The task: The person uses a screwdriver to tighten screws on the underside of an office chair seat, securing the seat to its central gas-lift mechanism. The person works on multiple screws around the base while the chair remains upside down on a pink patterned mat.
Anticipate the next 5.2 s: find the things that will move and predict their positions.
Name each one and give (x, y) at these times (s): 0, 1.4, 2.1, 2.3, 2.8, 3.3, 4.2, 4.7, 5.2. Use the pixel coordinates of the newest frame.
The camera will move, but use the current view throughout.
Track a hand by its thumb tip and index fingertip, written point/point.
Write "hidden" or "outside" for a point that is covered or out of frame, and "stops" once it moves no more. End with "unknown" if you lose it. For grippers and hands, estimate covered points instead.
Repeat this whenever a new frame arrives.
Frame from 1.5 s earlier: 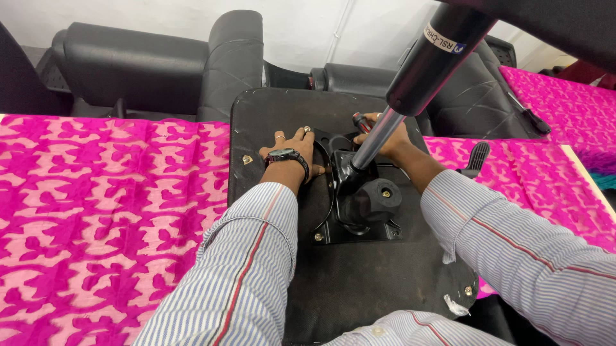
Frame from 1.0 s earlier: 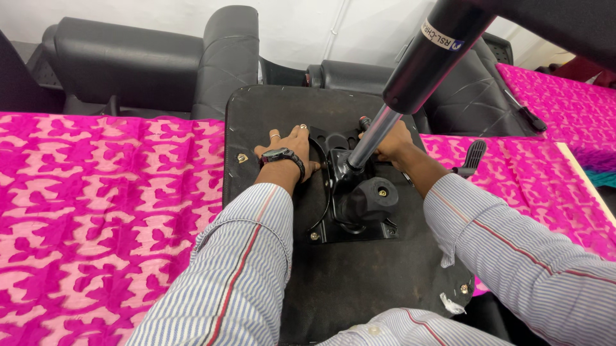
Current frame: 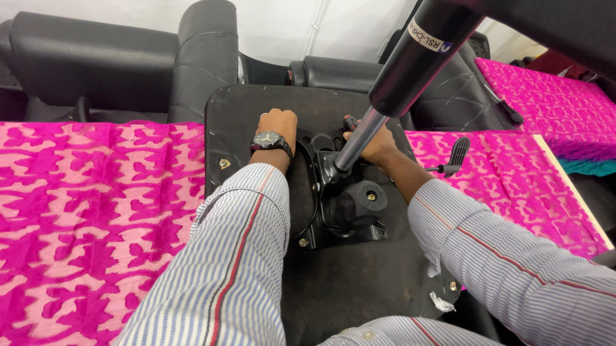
red and black screwdriver: (351, 124) (351, 122) (351, 123) (352, 123) (355, 122) (357, 114) (382, 223) (359, 240) (379, 243)
left hand: (285, 135)/(286, 125) (296, 128)/(285, 128) (289, 134)/(285, 134) (290, 130)/(285, 133) (289, 125)/(276, 121) (276, 135)/(270, 140) (288, 201)/(296, 200) (288, 213)/(286, 206) (311, 235)/(303, 232)
right hand: (344, 136)/(359, 124) (343, 134)/(354, 130) (344, 134)/(354, 124) (345, 135)/(354, 127) (347, 135)/(358, 125) (349, 128)/(357, 130) (373, 189)/(377, 182) (370, 207)/(371, 199) (377, 224)/(382, 210)

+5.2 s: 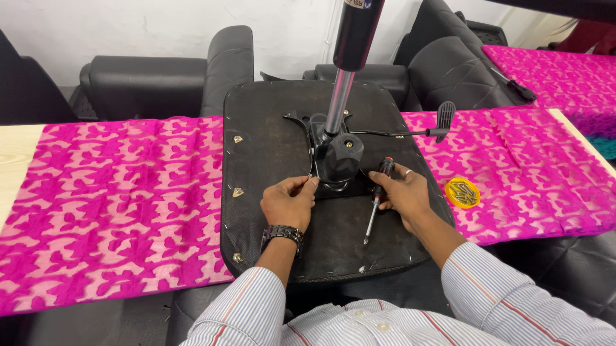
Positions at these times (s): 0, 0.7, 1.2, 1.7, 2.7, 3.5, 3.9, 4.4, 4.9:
red and black screwdriver: (378, 194) (380, 193) (382, 194) (379, 193) (366, 200) (327, 168) (397, 132) (405, 69) (370, 96)
small metal screw: hidden hidden hidden hidden hidden (312, 207) (338, 171) (369, 92) (352, 111)
left hand: (314, 180)/(309, 181) (380, 195)/(380, 192) (387, 206)/(378, 185) (383, 208)/(369, 188) (372, 220)/(365, 195) (316, 214)/(309, 204) (330, 173)/(328, 165) (383, 142)/(361, 126) (480, 76)/outside
right hand: (372, 174)/(380, 169) (392, 183)/(385, 182) (412, 181)/(408, 180) (469, 184)/(467, 182) (372, 184)/(373, 174) (318, 180)/(322, 158) (393, 128)/(409, 113) (398, 70)/(420, 59) (384, 89)/(404, 80)

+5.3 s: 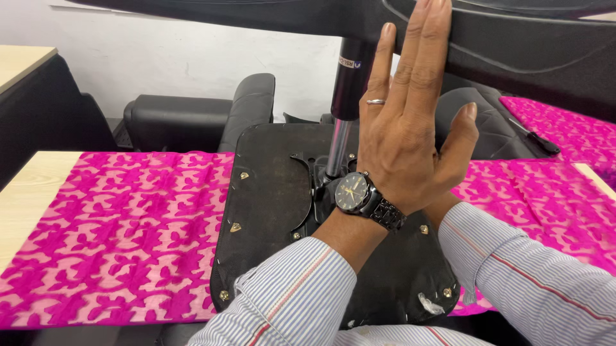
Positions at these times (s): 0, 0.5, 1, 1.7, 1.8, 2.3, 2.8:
red and black screwdriver: (367, 149) (370, 147) (380, 149) (414, 117) (398, 129) (381, 123) (371, 122)
black star-shaped chair base: (366, 17) (368, 15) (356, 31) (346, 39) stops
small metal screw: (352, 160) (358, 156) (363, 160) (363, 152) (363, 151) (356, 151) (351, 151)
left hand: (464, 105)/(430, 26) (475, 126)/(482, 47) (475, 123)/(510, 39) (435, 165)/(429, 114) (415, 173)/(407, 154) (397, 181)/(364, 155) (394, 183)/(363, 152)
right hand: (378, 150)/(398, 141) (373, 150)/(393, 140) (378, 154)/(397, 145) (394, 130)/(412, 121) (395, 126)/(412, 118) (380, 115)/(395, 106) (370, 119)/(386, 101)

